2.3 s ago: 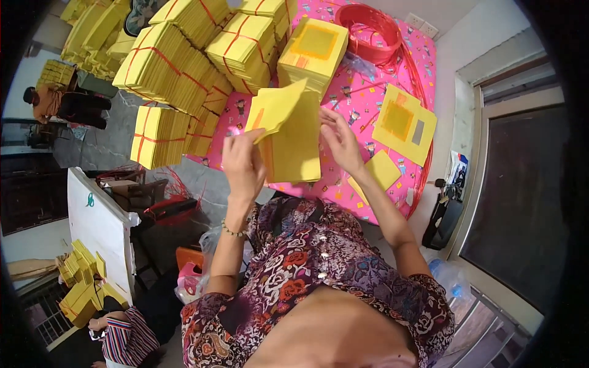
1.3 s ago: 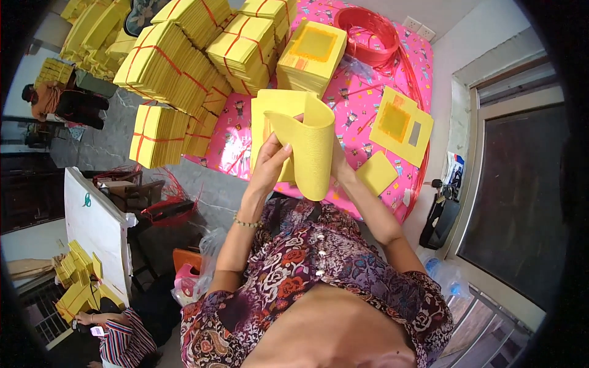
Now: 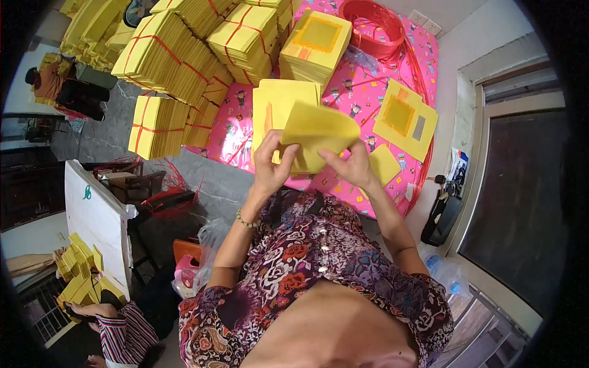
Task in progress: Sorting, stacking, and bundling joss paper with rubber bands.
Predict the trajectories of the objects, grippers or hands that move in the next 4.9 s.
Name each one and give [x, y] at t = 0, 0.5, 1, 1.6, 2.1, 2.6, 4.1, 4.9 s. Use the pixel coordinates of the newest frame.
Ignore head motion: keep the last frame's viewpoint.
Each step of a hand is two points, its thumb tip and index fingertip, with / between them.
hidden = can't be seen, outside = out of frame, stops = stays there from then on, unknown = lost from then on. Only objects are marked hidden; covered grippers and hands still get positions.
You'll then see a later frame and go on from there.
bunch of yellow joss paper sheets: [318, 132] [330, 145] [312, 132] [287, 112] [289, 112] [291, 115] [296, 140] [284, 132]
left hand: [298, 148]/[293, 141] [284, 141]/[278, 120] [269, 134]/[262, 119] [306, 140]/[298, 129] [300, 142]/[299, 135] [302, 141]/[301, 138] [276, 136]/[283, 144] [246, 140]/[260, 132]
right hand: [322, 152]/[325, 131] [370, 133]/[343, 123] [339, 133]/[329, 117] [306, 161]/[304, 122] [304, 163]/[311, 123] unknown

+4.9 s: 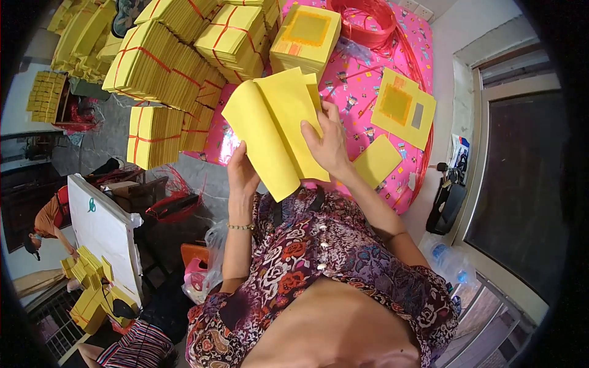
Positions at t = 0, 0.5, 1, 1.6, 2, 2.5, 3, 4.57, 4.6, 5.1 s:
bunch of yellow joss paper sheets: [279, 131] [277, 135] [277, 143] [288, 131] [290, 124] [264, 127] [302, 114] [280, 112] [280, 113] [281, 119]
left hand: [242, 141]/[255, 133] [233, 153]/[243, 144] [221, 152]/[234, 144] [212, 139]/[197, 118] [217, 144]/[220, 131] [254, 137]/[248, 127] [213, 147]/[204, 132] [262, 130]/[250, 114] [263, 130]/[250, 114] [264, 134]/[256, 122]
right hand: [306, 124]/[309, 111] [305, 127]/[303, 115] [314, 119]/[305, 115] [343, 87]/[320, 81] [348, 84]/[326, 79] [295, 110]/[274, 109] [349, 92]/[331, 87] [301, 132]/[303, 113] [301, 133]/[303, 113] [296, 132]/[297, 117]

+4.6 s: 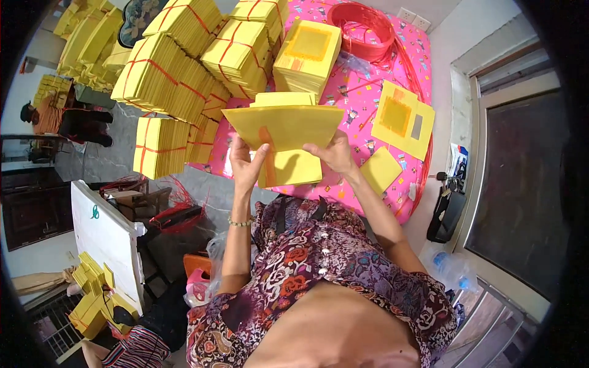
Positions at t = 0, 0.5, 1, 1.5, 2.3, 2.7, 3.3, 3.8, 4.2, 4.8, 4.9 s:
bunch of yellow joss paper sheets: [284, 127] [285, 133] [286, 138] [286, 139] [293, 141] [290, 140] [300, 144] [301, 143] [308, 143] stops
left hand: [268, 144]/[256, 127] [269, 147]/[262, 135] [270, 147]/[251, 130] [270, 147]/[259, 135] [276, 140]/[278, 131] [268, 142]/[277, 138] [255, 130]/[274, 124] [293, 148]/[291, 127] [300, 141]/[292, 116] [298, 128]/[299, 121] [299, 128]/[299, 121]
right hand: [304, 147]/[306, 127] [300, 146]/[301, 130] [303, 152]/[307, 134] [302, 150]/[303, 136] [307, 142]/[304, 127] [334, 148]/[325, 120] [328, 152]/[325, 140] [327, 143]/[338, 110] [319, 147]/[320, 124] [322, 137]/[316, 131] [322, 137]/[315, 132]

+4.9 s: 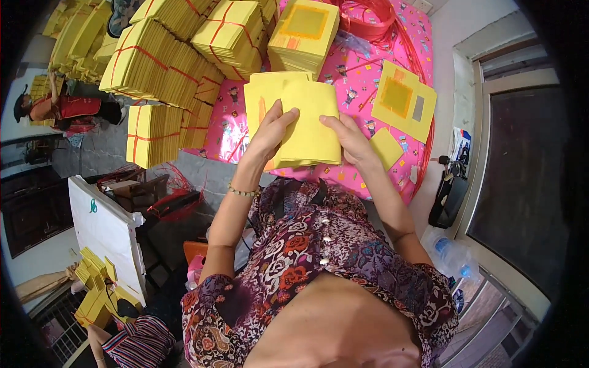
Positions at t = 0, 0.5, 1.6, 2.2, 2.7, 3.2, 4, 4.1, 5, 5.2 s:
bunch of yellow joss paper sheets: [309, 122] [315, 121] [367, 148] [366, 162] [370, 162] [376, 156] [374, 156] [373, 155] [366, 152] [366, 152]
left hand: [297, 108]/[296, 101] [304, 116]/[299, 97] [353, 135]/[353, 123] [353, 148]/[356, 137] [357, 148]/[359, 139] [369, 144]/[370, 137] [365, 146]/[361, 140] [365, 146]/[361, 139] [254, 164]/[248, 152] [250, 165]/[242, 151]
right hand: [322, 117]/[314, 113] [326, 130]/[330, 99] [388, 129]/[382, 126] [371, 162]/[363, 165] [367, 175]/[362, 175] [365, 171]/[366, 177] [363, 175]/[383, 158] [363, 176]/[383, 158] [299, 167]/[295, 141] [294, 164]/[288, 146]

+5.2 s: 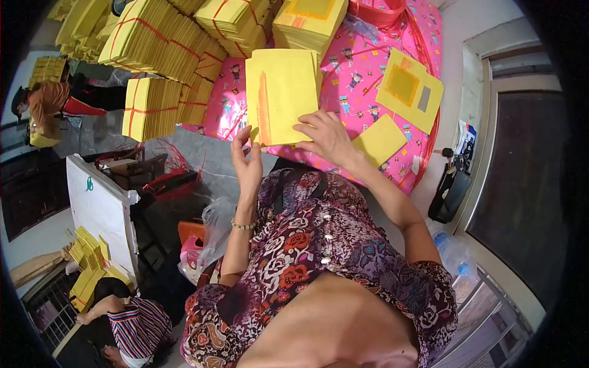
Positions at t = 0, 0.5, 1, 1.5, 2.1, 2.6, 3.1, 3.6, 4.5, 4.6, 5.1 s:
right hand: [303, 145]/[298, 126] [304, 131]/[305, 128] [305, 130]/[306, 128] [304, 131]/[306, 128] [307, 136]/[308, 131] [308, 134]/[309, 130] [308, 132]/[310, 130] [308, 133]/[312, 131] [291, 130]/[292, 125] [291, 129]/[290, 123] [288, 145]/[285, 125]

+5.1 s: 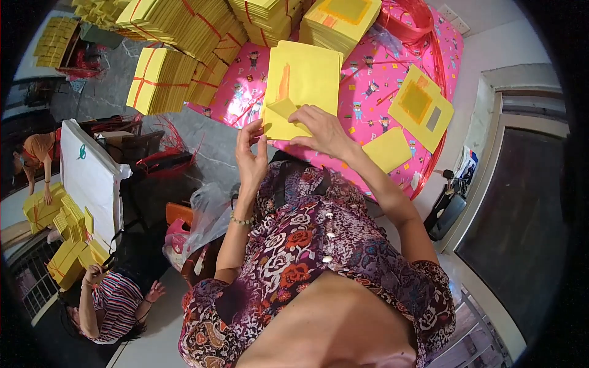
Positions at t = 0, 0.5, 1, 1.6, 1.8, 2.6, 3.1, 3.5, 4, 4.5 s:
bunch of yellow joss paper sheets: [302, 92] [303, 92] [304, 90] [306, 85] [305, 85] [309, 83] [299, 85] [304, 91] [325, 116] [334, 119]
left hand: [265, 136]/[260, 122] [271, 136]/[265, 120] [277, 125]/[271, 111] [280, 120]/[290, 98] [281, 123]/[292, 109] [269, 99]/[268, 91] [264, 102]/[256, 85] [265, 106]/[257, 92] [317, 116]/[316, 88] [309, 115]/[310, 93]
right hand: [295, 139]/[294, 120] [298, 136]/[296, 122] [301, 137]/[300, 125] [330, 120]/[326, 112] [326, 118]/[323, 111] [370, 65]/[364, 48] [362, 76]/[355, 56] [357, 83]/[353, 67] [332, 82]/[316, 78] [359, 80]/[342, 74]

